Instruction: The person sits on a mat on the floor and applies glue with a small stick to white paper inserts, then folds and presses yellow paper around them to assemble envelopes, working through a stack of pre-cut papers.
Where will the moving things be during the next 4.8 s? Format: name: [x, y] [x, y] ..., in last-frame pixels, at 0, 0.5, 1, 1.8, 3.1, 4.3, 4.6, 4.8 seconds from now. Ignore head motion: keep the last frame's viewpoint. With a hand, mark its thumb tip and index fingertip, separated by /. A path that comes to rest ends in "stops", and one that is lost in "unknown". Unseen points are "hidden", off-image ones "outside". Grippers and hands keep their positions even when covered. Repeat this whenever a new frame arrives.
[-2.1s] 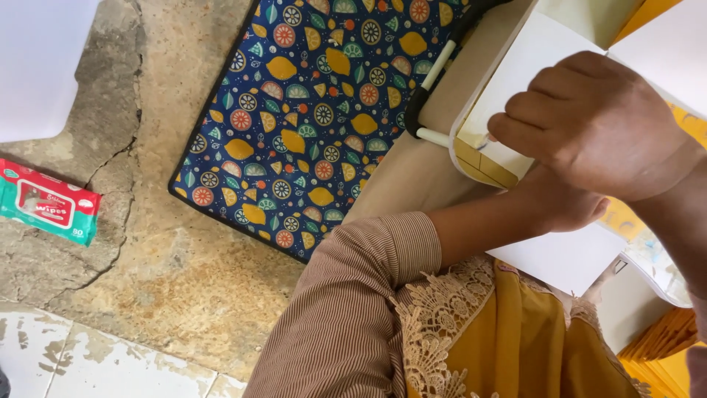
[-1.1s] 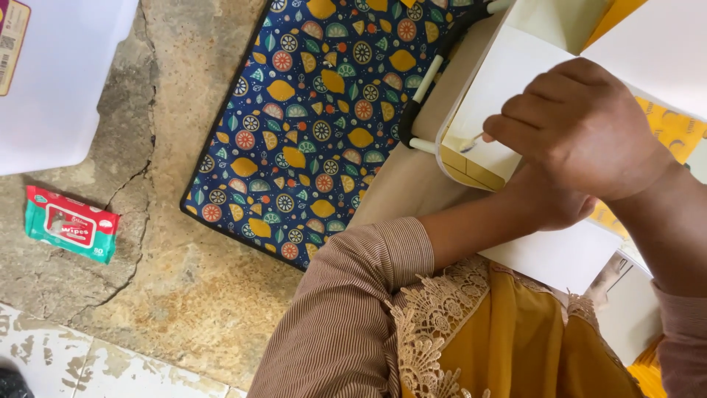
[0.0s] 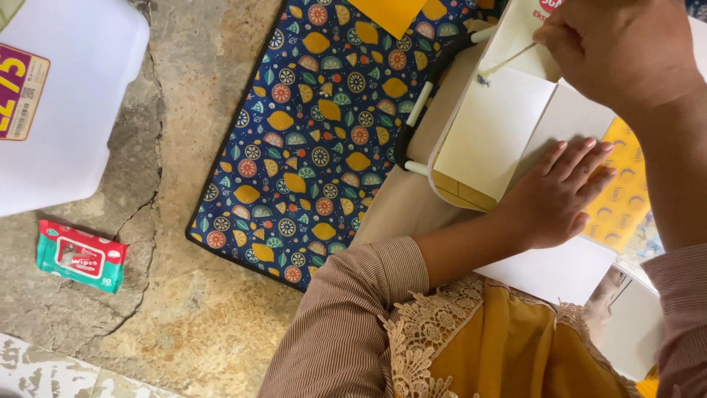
small wooden glue stick: [517, 55] [649, 113] [665, 199] [562, 96] outside outside stops
yellow and white paper wrapper with grey insert: [574, 166] [574, 166] [574, 166] [574, 166] [574, 166] [575, 200] [576, 204] [577, 195]
left hand: [587, 215]/[607, 164] [593, 219]/[606, 172] [575, 225]/[602, 182] [586, 227]/[609, 183] [561, 239]/[585, 199] [547, 244]/[570, 197] [544, 227]/[576, 178] [456, 120]/[470, 89]
right hand: [558, 22]/[564, 24] [706, 129]/outside [702, 221]/outside [603, 87]/[601, 94] outside [602, 196]/[624, 172] [581, 206]/[607, 162] [594, 190]/[607, 153]

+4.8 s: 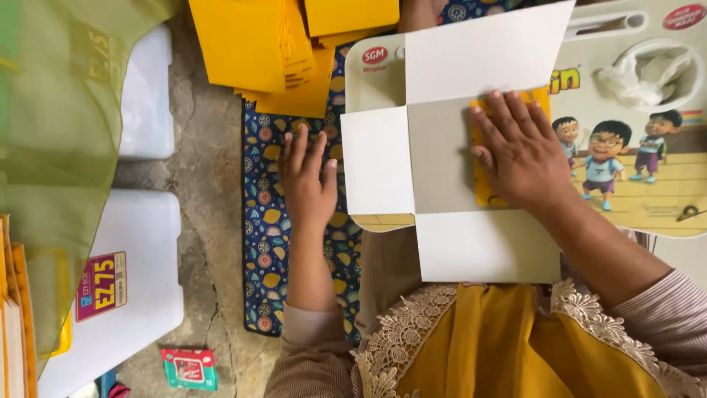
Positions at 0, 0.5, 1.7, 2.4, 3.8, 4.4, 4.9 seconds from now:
left hand: [333, 161]/[326, 135] [415, 172]/[412, 127] [455, 133]/[468, 98] [429, 228]/[424, 149] [414, 220]/[438, 133] [420, 213]/[443, 124] [428, 195]/[440, 120]
right hand: [474, 147]/[476, 107] [493, 143]/[497, 99] [452, 198]/[481, 104] [454, 203]/[479, 114] [451, 192]/[468, 121] [461, 175]/[486, 101] [616, 96]/[581, 85]

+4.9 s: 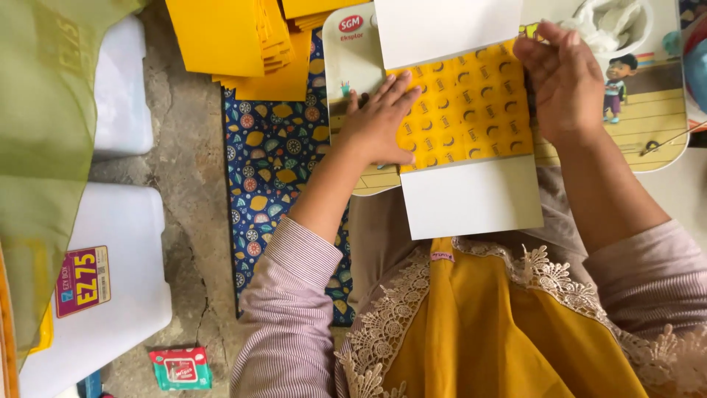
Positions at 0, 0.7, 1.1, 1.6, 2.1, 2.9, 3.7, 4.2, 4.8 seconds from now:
small wooden glue stick: [679, 136] [679, 136] [679, 136] [679, 136] [679, 136] outside outside outside outside
left hand: [410, 160]/[416, 86] [450, 127]/[462, 90] [449, 128]/[456, 90] [457, 133]/[461, 89] [459, 128]/[466, 87] [486, 97]/[474, 59] stops
right hand: [576, 36]/[544, 32] [494, 95]/[501, 61] [478, 104]/[502, 49] [490, 115]/[502, 63] [706, 130]/outside outside outside outside outside

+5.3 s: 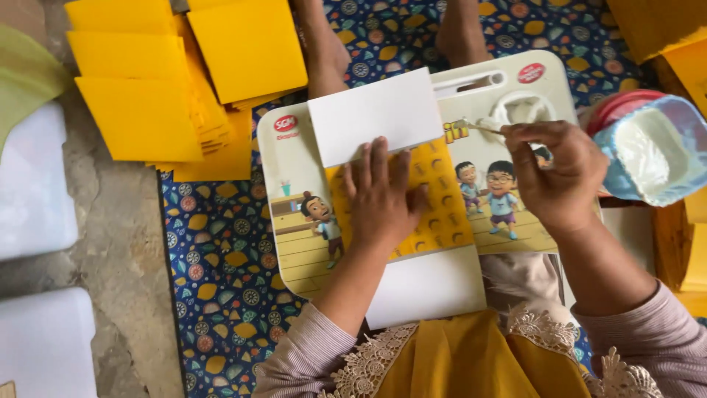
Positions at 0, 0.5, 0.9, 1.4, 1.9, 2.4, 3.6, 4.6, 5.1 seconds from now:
small wooden glue stick: [490, 130] [466, 135] [453, 117] [437, 69] [435, 73] [360, 90] [348, 76] [453, 45] [465, 130]
left hand: [424, 186]/[407, 149] [421, 186]/[401, 152] [421, 186]/[402, 151] [421, 185]/[401, 152] [418, 184]/[398, 152] [413, 182]/[394, 151] [406, 179]/[383, 150] [407, 179]/[387, 152] [411, 181]/[389, 150]
right hand: [512, 136]/[521, 138] [474, 137]/[479, 139] [459, 118]/[462, 119] [442, 68]/[441, 69] [442, 74]/[438, 73] [352, 87]/[353, 101] [340, 66]/[345, 63] [450, 24]/[454, 26] [469, 137]/[459, 143]

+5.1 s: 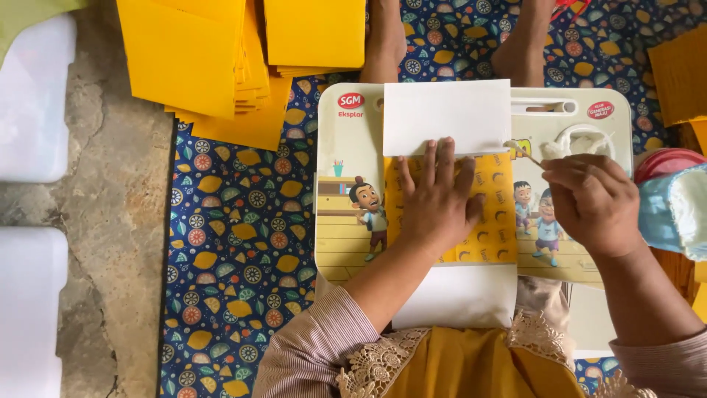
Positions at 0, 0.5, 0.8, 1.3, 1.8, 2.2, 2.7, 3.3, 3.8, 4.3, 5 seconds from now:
small wooden glue stick: [532, 159] [519, 146] [511, 97] [682, 156] outside outside outside outside outside outside [429, 149]
left hand: [480, 195]/[467, 159] [479, 196]/[467, 160] [478, 196]/[467, 160] [488, 203]/[476, 164] [499, 210]/[489, 173] [496, 211]/[488, 173] [491, 211]/[484, 173] [491, 209]/[483, 172] [490, 210]/[481, 173] [492, 208]/[488, 169] [493, 204]/[475, 162]
right hand: [559, 167]/[553, 171] [538, 155]/[537, 163] [532, 104]/[526, 106] outside outside outside outside outside outside outside [462, 153]/[455, 152]

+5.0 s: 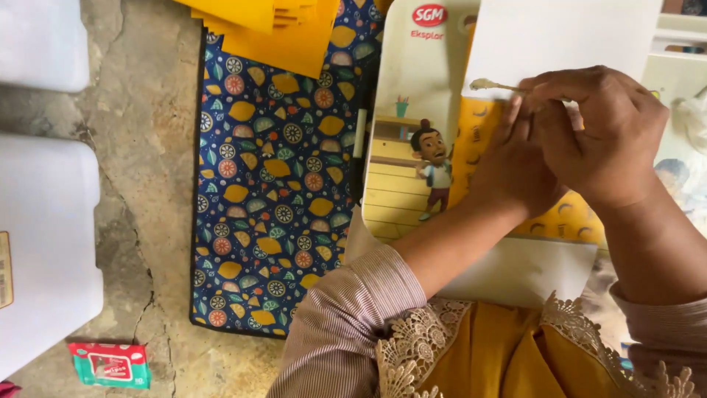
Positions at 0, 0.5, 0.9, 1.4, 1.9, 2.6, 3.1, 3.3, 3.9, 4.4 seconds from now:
small wooden glue stick: [509, 87] [499, 76] outside [499, 103] outside [493, 107] [493, 93] [503, 86] outside outside
left hand: [573, 164]/[561, 107] [579, 164]/[565, 108] [576, 164]/[573, 108] [572, 159]/[570, 98] [576, 165]/[567, 120] [572, 155]/[556, 93] [552, 143]/[546, 97] [581, 170]/[566, 100] [580, 166]/[578, 114] [574, 166]/[569, 116]
right hand: [554, 95]/[547, 93] [537, 72]/[536, 76] outside/[537, 0] [540, 105]/[536, 116] outside [519, 132]/[518, 135] [520, 121]/[520, 122] [533, 113]/[528, 115] [571, 13]/[562, 14] outside

